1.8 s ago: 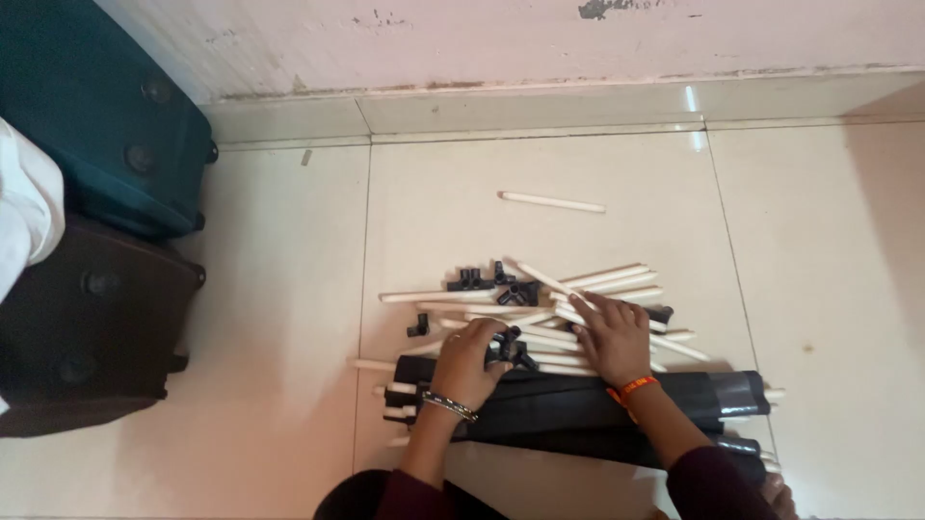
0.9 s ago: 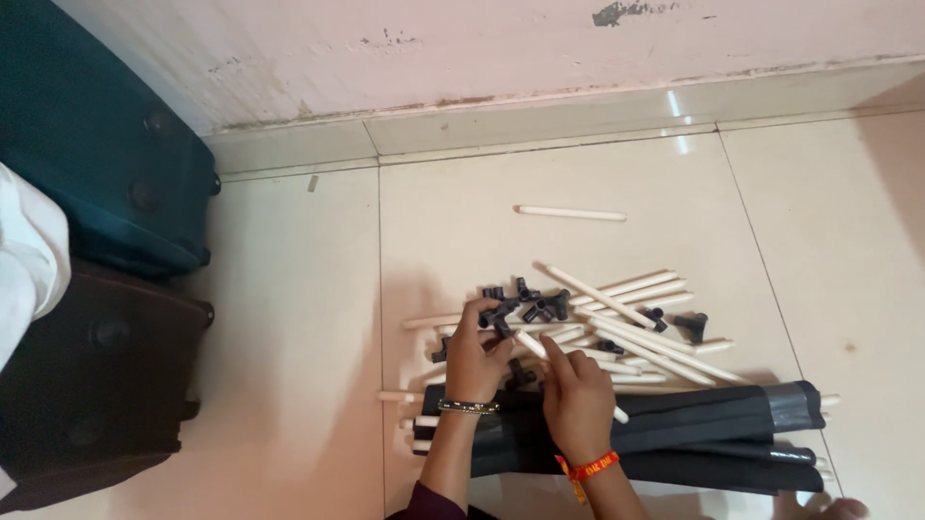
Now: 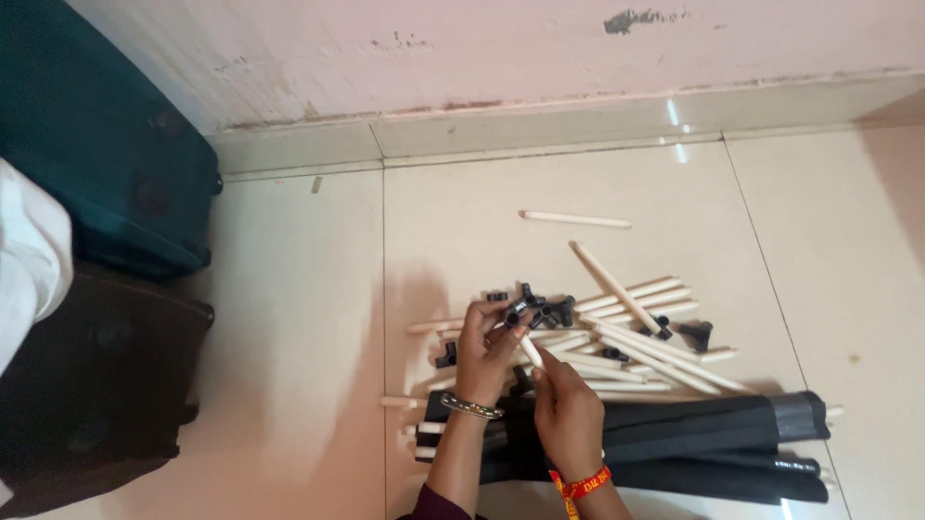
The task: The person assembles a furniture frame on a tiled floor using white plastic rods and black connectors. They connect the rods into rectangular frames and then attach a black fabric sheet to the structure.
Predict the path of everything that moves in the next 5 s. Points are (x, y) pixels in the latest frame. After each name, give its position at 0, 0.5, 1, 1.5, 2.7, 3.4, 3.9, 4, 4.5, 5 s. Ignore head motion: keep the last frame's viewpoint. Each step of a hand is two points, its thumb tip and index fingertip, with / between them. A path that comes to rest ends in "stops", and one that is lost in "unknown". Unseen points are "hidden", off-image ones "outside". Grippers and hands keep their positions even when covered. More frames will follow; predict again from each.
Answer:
black corner connector: (517, 315) (499, 318) (501, 324) (479, 311) (456, 332) (483, 352) (508, 365) (502, 361) (375, 350) (425, 344)
short white plastic rod: (556, 390) (535, 406) (536, 401) (520, 392) (515, 383) (528, 390) (539, 401) (531, 396) (482, 349) (526, 377)
black corner connector: (548, 315) (548, 315) (548, 315) (548, 315) (557, 300) (562, 350) (550, 351) (545, 345) (354, 318) (417, 309)
short white plastic rod: (616, 286) (616, 286) (616, 286) (616, 286) (525, 296) (600, 306) (604, 305) (590, 308) (609, 352) (590, 367)
left hand: (522, 326)/(509, 306) (502, 328)/(497, 309) (511, 332)/(500, 313) (488, 319)/(474, 293) (444, 323)/(459, 314) (487, 312)/(492, 309) (545, 359)/(547, 341) (536, 353)/(543, 340) (341, 334)/(358, 318) (402, 317)/(418, 306)
right hand: (540, 370)/(538, 344) (536, 373)/(513, 389) (526, 374)/(510, 386) (540, 372)/(522, 375) (535, 317)/(550, 296) (571, 333)/(558, 334) (577, 348)/(544, 343) (594, 346)/(546, 333) (573, 396)/(587, 356) (590, 386)/(590, 359)

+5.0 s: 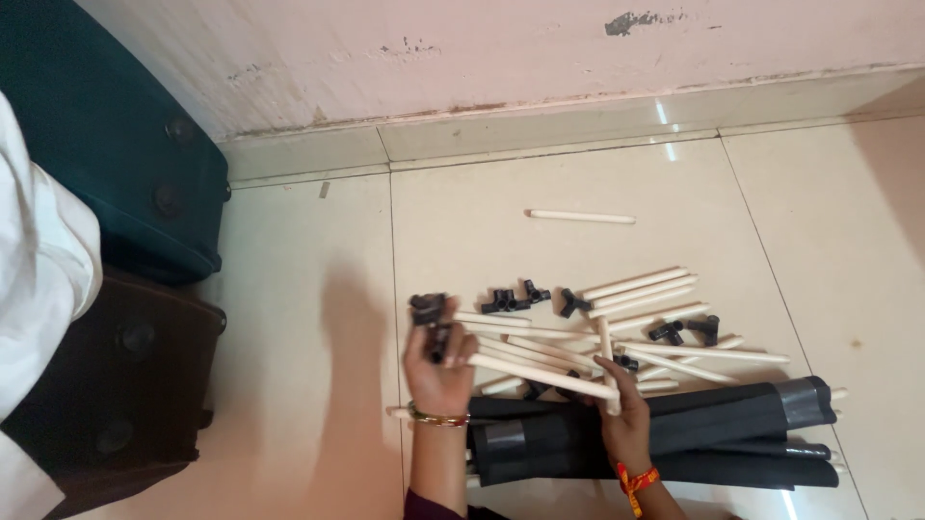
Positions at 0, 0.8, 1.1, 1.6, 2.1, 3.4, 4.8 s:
black corner connector: (438, 342) hidden hidden hidden hidden hidden (501, 363)
black corner connector: (428, 308) (499, 336) (507, 346) (527, 361) (545, 385) (538, 351) (586, 401)
short white plastic rod: (607, 361) (567, 384) (578, 398) (567, 396) (580, 384) (591, 407) (601, 461)
left hand: (415, 316)/(431, 304) (501, 339)/(502, 318) (517, 349)/(523, 330) (527, 370)/(513, 305) (540, 388)/(561, 365) (525, 356)/(534, 326) (473, 360)/(509, 321)
right hand: (599, 384)/(598, 358) (536, 367)/(542, 363) (543, 368)/(547, 354) (550, 380)/(542, 383) (582, 382)/(580, 365) (565, 393)/(561, 362) (603, 406)/(580, 413)

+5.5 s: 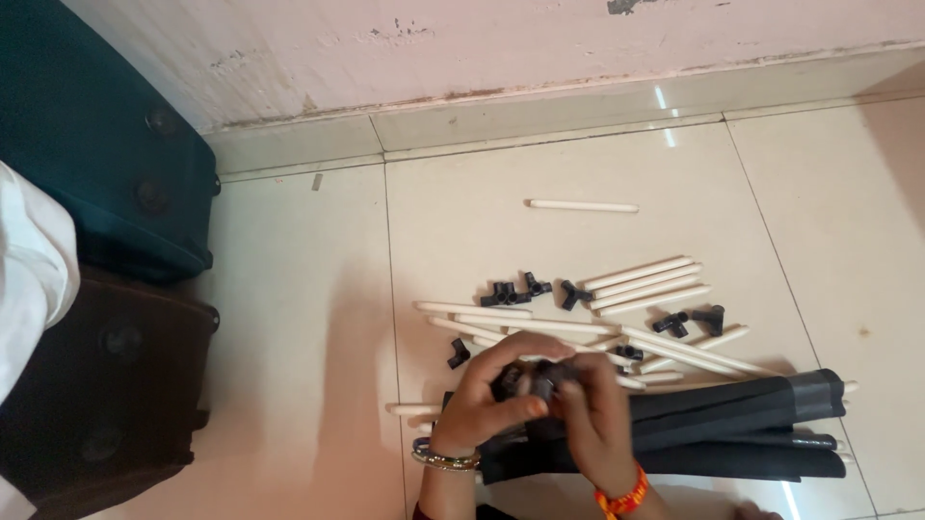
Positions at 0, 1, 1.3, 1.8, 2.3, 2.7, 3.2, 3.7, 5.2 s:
black corner connector: (507, 383) (379, 372) (384, 357) (449, 357) (449, 357) (465, 370) (487, 386) (510, 403) hidden
short white plastic rod: hidden (429, 366) (427, 341) (468, 345) hidden hidden hidden hidden hidden
black corner connector: (549, 378) (367, 349) (388, 317) (436, 316) (435, 313) (447, 315) (443, 312) (679, 139) (598, 138)
short white plastic rod: hidden (409, 328) (423, 277) (460, 270) (450, 271) (456, 284) (529, 229) (611, 167) (548, 167)
long white plastic rod: hidden (547, 363) (552, 368) (561, 388) (550, 399) (552, 417) (517, 411) (629, 303) (547, 243)
left hand: (539, 408)/(550, 360) (364, 383)/(329, 335) (412, 338)/(374, 305) (440, 328)/(434, 300) (438, 328)/(423, 298) (450, 332)/(439, 301) (439, 326)/(427, 291) (504, 356)/(501, 345) (494, 333)/(492, 328)
right hand: (565, 379)/(561, 370) (558, 375)/(557, 359) (564, 379)/(565, 365) (573, 397)/(567, 380) (562, 411)/(555, 384) (562, 429)/(549, 393) (532, 429)/(521, 401) (643, 318)/(617, 273) (540, 266)/(518, 267)

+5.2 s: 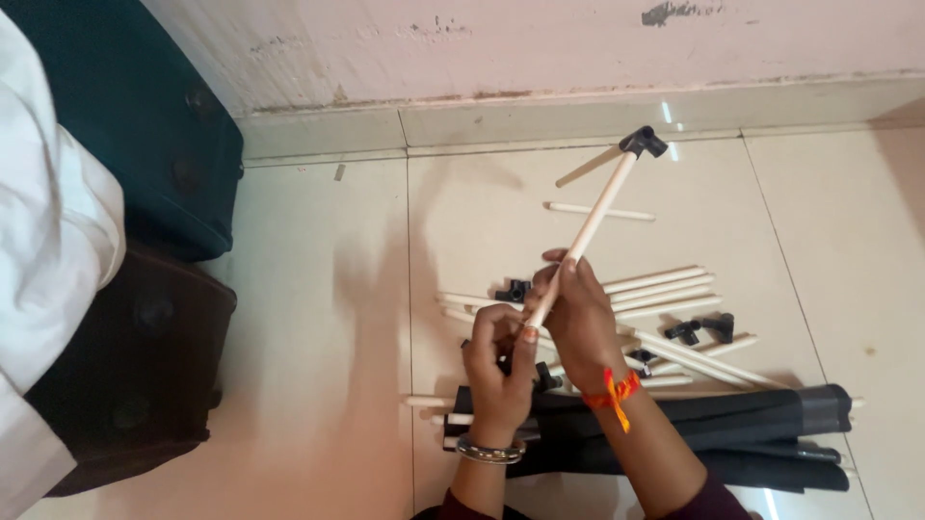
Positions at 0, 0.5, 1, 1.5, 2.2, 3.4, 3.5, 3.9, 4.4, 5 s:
black corner connector: hidden (434, 361) (419, 345) (417, 347) (406, 332) stops
black corner connector: (642, 143) (444, 85) (412, 120) (410, 120) (428, 116) stops
short white plastic rod: (588, 168) (504, 167) (422, 166) (419, 164) (428, 164) stops
long white plastic rod: (581, 243) (427, 219) (405, 228) (401, 228) (414, 224) (416, 218) stops
black corner connector: hidden (542, 376) (542, 376) (542, 376) (542, 376) (542, 376) (542, 376) (542, 376) (559, 378) (579, 381)
left hand: (527, 327)/(523, 322) (407, 315)/(415, 304) (397, 305)/(392, 292) (393, 309)/(387, 293) (424, 302)/(408, 288) (398, 311)/(383, 287) (390, 313)/(379, 289) (373, 323)/(370, 291) (591, 364)/(578, 329) (549, 377)/(567, 355)
right hand: (571, 265)/(548, 265) (553, 374)/(552, 361) (556, 373)/(553, 363) (556, 374)/(553, 363) (555, 373)/(554, 363) (557, 373)/(557, 359) (559, 373)/(558, 357) (561, 370)/(562, 360) (569, 374)/(573, 352) (577, 376)/(583, 360)

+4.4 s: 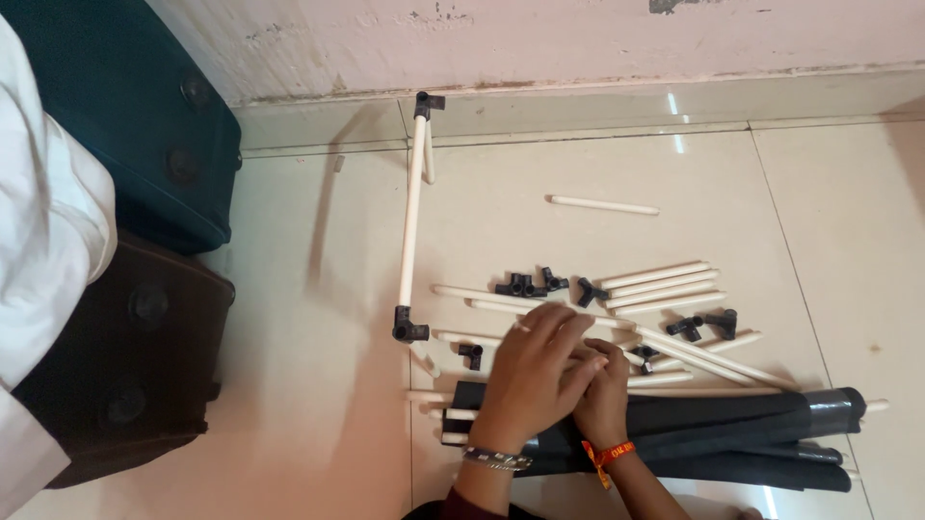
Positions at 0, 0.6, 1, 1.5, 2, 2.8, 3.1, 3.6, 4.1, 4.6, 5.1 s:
black corner connector: (558, 376) (579, 379) (592, 377) (588, 380) (597, 389) (559, 321) (561, 319) (556, 331) (538, 333) (549, 328) (553, 329)
short white plastic rod: hidden hidden hidden hidden hidden (698, 374) (634, 370) (638, 370) (626, 371) stops
long white plastic rod: hidden hidden hidden hidden hidden hidden hidden (641, 361) (630, 343) (630, 320) (630, 320)
left hand: (590, 363)/(577, 327) (549, 375)/(568, 352) (599, 394)/(608, 357) (587, 367)/(604, 362) (582, 389)/(607, 376) (568, 324)/(574, 308) (570, 321)/(573, 309) (572, 330)/(570, 321) (550, 335)/(549, 324) (563, 326)/(559, 329) (569, 326)/(564, 332)
right hand: (569, 372)/(573, 350) (577, 374)/(583, 358) (605, 368)/(608, 353) (596, 372)/(601, 351) (601, 370)/(603, 349) (669, 365)/(659, 338) (612, 372)/(604, 342) (612, 361)/(605, 329) (601, 362)/(596, 332) (593, 362)/(606, 332) (594, 361)/(599, 342)

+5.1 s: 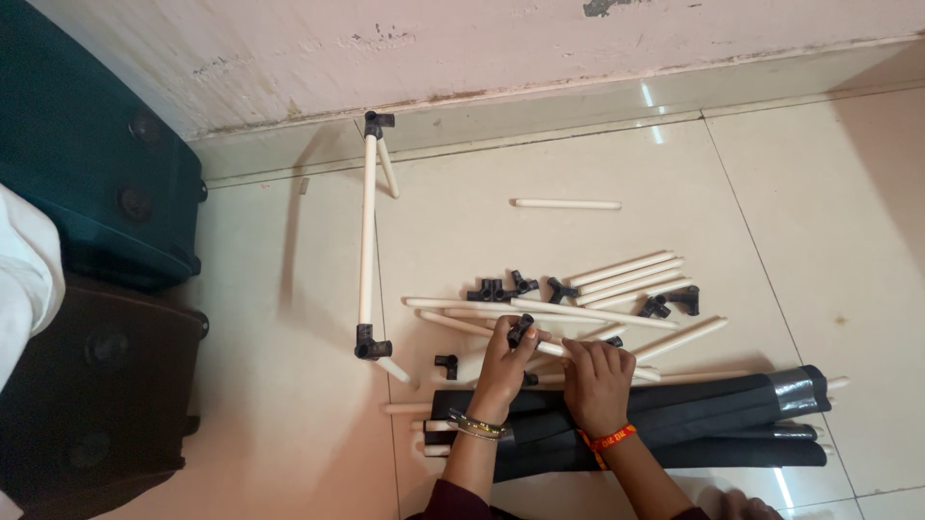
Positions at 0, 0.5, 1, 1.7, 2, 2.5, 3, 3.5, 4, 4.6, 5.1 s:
black corner connector: (520, 329) (526, 336) (536, 346) (560, 368) (564, 358) (561, 362) (558, 324) (551, 339) (547, 329) (538, 358) (538, 366)
short white plastic rod: (597, 361) (603, 364) (602, 371) (609, 382) (594, 363) (586, 369) (625, 355) (620, 357) (616, 356) (613, 373) (613, 376)
black corner connector: (530, 378) (530, 378) (530, 378) (530, 378) (530, 378) (530, 378) (530, 378) (526, 373) (522, 351) (492, 318) (506, 310)
left hand: (535, 325)/(533, 331) (532, 331)/(533, 328) (546, 357)/(552, 328) (563, 377)/(566, 352) (560, 377)/(553, 342) (575, 385)/(573, 346) (529, 357)/(512, 319) (531, 388)/(527, 364) (530, 368)/(529, 343) (501, 325)/(499, 313) (494, 310)/(509, 308)
right hand: (565, 357)/(566, 338) (567, 356)/(569, 338) (572, 360)/(568, 342) (580, 367)/(581, 367) (581, 360)/(583, 349) (578, 369)/(573, 349) (594, 354)/(580, 325) (589, 356)/(575, 332) (570, 357)/(565, 336) (559, 355)/(559, 351) (562, 348)/(559, 339)

